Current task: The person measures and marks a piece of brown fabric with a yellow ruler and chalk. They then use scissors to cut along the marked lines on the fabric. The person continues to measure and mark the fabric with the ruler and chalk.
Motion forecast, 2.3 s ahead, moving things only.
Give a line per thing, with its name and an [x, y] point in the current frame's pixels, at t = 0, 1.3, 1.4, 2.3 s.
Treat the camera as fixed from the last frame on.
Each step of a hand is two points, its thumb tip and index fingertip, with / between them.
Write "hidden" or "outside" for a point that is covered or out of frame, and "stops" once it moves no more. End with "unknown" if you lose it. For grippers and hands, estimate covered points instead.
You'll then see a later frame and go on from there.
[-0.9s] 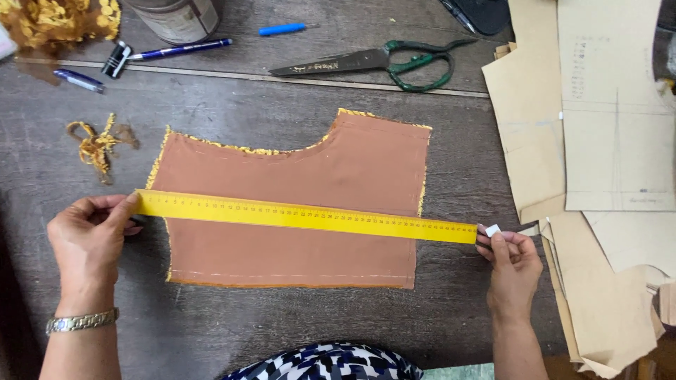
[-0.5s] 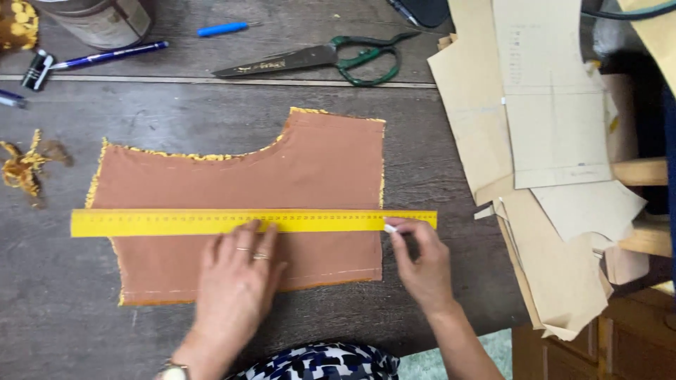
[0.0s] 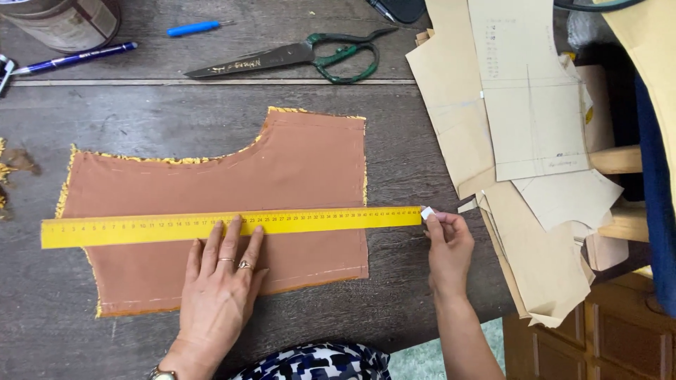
white tailor's chalk: [427, 213] [385, 192] [372, 180] [285, 118]
left hand: [263, 271]/[259, 229] [271, 263]/[261, 226] [271, 263]/[269, 225] [291, 239]/[314, 217]
right hand: [431, 216]/[432, 218] [388, 194]/[396, 191] [374, 185]/[382, 175] [288, 118]/[291, 116]

